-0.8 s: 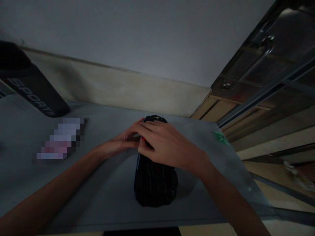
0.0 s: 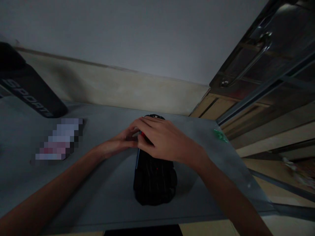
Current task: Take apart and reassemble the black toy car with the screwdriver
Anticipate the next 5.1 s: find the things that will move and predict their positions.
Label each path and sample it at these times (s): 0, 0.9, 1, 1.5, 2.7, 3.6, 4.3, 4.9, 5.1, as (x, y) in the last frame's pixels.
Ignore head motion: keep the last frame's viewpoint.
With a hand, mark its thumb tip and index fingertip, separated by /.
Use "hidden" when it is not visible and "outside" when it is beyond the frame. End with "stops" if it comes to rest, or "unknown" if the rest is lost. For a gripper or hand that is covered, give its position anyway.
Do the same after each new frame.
small red-handled screwdriver: (142, 134) (141, 134) (142, 131) (181, 137) (173, 140) stops
left hand: (140, 144)/(148, 123) (140, 144)/(145, 118) (141, 144)/(146, 120) (142, 146)/(144, 117) (132, 130)/(138, 127) stops
right hand: (134, 135)/(131, 134) (135, 136)/(132, 137) (134, 133)/(136, 135) (175, 121)/(177, 133) (170, 129)/(165, 128) stops

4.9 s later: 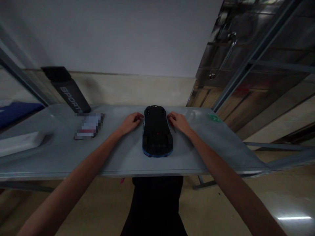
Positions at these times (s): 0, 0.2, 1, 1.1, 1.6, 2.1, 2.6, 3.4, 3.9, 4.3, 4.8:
small red-handled screwdriver: (173, 126) (173, 126) (173, 126) (173, 126) (173, 126) (173, 126) (173, 126) (173, 110) (172, 112) stops
left hand: (139, 121)/(143, 118) (139, 121)/(144, 118) (138, 121)/(143, 118) (139, 121)/(143, 118) (139, 121)/(143, 118) (138, 121)/(143, 118) (138, 122)/(143, 119) (145, 120)/(145, 109) stops
right hand: (170, 118)/(166, 119) (170, 117)/(166, 118) (170, 117)/(166, 118) (170, 117)/(166, 118) (170, 117)/(166, 118) (170, 118)/(166, 118) (170, 118)/(166, 118) (171, 111)/(171, 108) (170, 109)/(171, 105) (168, 110)/(168, 106) (168, 111)/(168, 106)

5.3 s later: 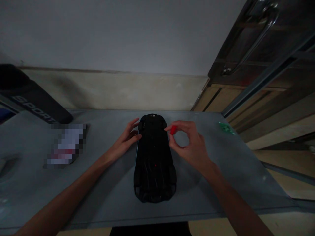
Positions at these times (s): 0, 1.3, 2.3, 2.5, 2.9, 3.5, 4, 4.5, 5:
small red-handled screwdriver: (173, 131) (178, 133) (178, 132) (179, 133) stops
right hand: (171, 134)/(168, 125) (171, 132)/(163, 121) (172, 132)/(166, 124) (174, 132)/(166, 125) (174, 132)/(166, 128) stops

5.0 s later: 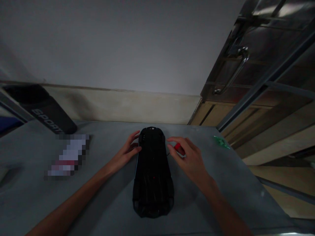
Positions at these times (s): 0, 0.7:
small red-handled screwdriver: (177, 147) (164, 145)
right hand: (172, 145)/(165, 141) (162, 142)/(159, 143)

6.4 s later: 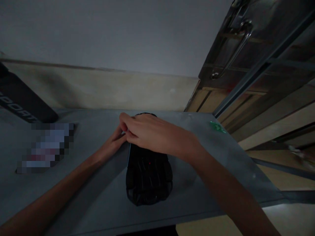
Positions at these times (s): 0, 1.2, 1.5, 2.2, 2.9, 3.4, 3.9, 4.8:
small red-handled screwdriver: (124, 127) (173, 141) (171, 138) stops
left hand: (133, 131)/(134, 123) (136, 133)/(137, 118) (136, 133)/(137, 117) (136, 134)/(137, 117) (135, 130)/(137, 116) (134, 130)/(136, 115) (134, 129)/(136, 116) (134, 129)/(136, 118)
right hand: (129, 130)/(124, 132) (169, 131)/(171, 136) (168, 131)/(166, 130) (169, 126)/(166, 129) stops

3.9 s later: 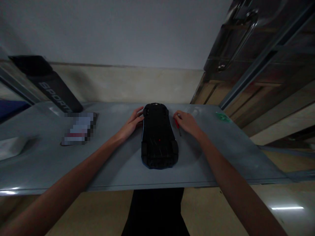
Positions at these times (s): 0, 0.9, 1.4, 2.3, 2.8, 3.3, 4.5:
black toy car: (158, 134) (158, 134) (158, 134) (158, 134) (157, 129) (158, 129) (158, 123)
left hand: (145, 117)/(146, 107) (145, 117)/(146, 109) (146, 117)/(146, 109) (145, 121)/(143, 113) (145, 119)/(143, 110) (145, 119)/(144, 109) (147, 121)/(141, 114)
right hand: (177, 116)/(173, 119) (176, 116)/(172, 119) (175, 116)/(173, 119) (169, 113)/(167, 113) (170, 112)/(167, 109) (171, 112)/(168, 110) (163, 95)/(157, 94)

